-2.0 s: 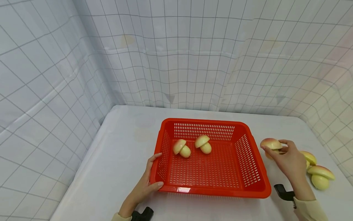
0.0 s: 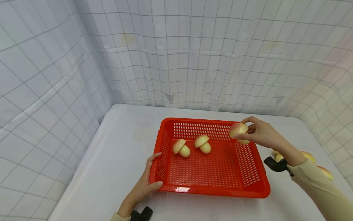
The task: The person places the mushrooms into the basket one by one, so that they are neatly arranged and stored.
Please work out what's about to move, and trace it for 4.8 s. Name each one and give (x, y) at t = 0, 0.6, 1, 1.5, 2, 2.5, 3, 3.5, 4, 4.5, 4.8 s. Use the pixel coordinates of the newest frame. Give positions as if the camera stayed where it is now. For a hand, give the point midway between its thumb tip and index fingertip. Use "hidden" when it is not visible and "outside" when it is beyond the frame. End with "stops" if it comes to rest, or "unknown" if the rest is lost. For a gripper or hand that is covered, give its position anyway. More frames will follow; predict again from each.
yellow mushroom with pink cap: (240, 133) (228, 136) (224, 141) (222, 143) (222, 145) stops
right hand: (233, 130) (221, 134) (216, 139) (214, 142) (213, 144) (214, 144) (215, 143) (223, 135) (259, 124) (279, 139) (282, 147)

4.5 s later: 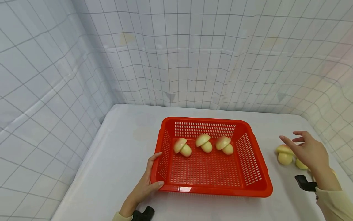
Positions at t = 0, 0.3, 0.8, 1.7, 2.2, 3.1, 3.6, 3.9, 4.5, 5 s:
yellow mushroom with red-tinged cap: (285, 155) (285, 155) (286, 154) (284, 153) (284, 153) (282, 151) (281, 147) (280, 144) (275, 140) (263, 139)
right hand: (281, 137) (285, 145) (284, 149) (282, 149) (281, 148) (277, 148) (276, 143) (275, 140) (270, 135) (259, 135)

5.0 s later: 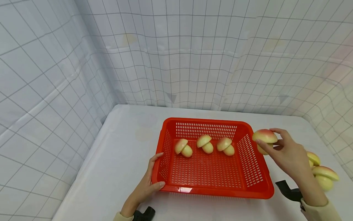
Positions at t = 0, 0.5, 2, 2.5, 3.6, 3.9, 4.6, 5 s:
yellow mushroom with red-tinged cap: (265, 140) (255, 140) (215, 149) (200, 156) (186, 166) (185, 167) (183, 169) (183, 170)
right hand: (260, 136) (248, 137) (206, 149) (193, 156) (177, 165) (175, 165) (176, 164) (190, 156)

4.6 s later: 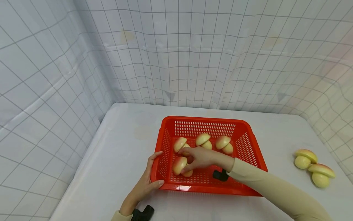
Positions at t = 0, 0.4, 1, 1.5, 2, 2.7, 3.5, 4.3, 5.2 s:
yellow mushroom with yellow-red cap: (304, 159) (304, 159) (304, 159) (304, 159) (304, 159) (301, 157) (294, 151) (292, 148) (288, 148)
right hand: (175, 162) (189, 155) (253, 121) (296, 136) (300, 143) (298, 145) (290, 146) (290, 144) (285, 141)

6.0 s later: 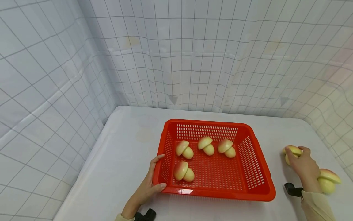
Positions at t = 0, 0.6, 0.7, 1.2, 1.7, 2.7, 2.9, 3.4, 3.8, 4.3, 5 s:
yellow mushroom with yellow-red cap: (292, 153) (292, 153) (291, 152) (288, 148) (282, 146) (254, 152) (248, 152) (234, 154) (227, 157) (218, 163) (212, 165)
right hand: (289, 148) (290, 148) (290, 147) (286, 144) (279, 140) (246, 146) (240, 148) (226, 151) (219, 155) (208, 159) (202, 161)

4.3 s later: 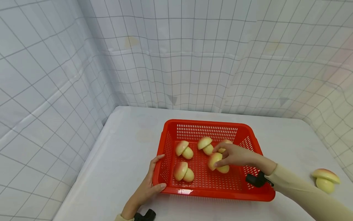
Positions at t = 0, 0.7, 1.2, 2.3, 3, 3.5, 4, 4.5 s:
yellow mushroom with yellow-red cap: (218, 163) (212, 165) (208, 166) stops
right hand: (208, 159) (201, 161) (199, 163) (200, 165) (201, 163) (217, 154) (271, 134) (319, 143)

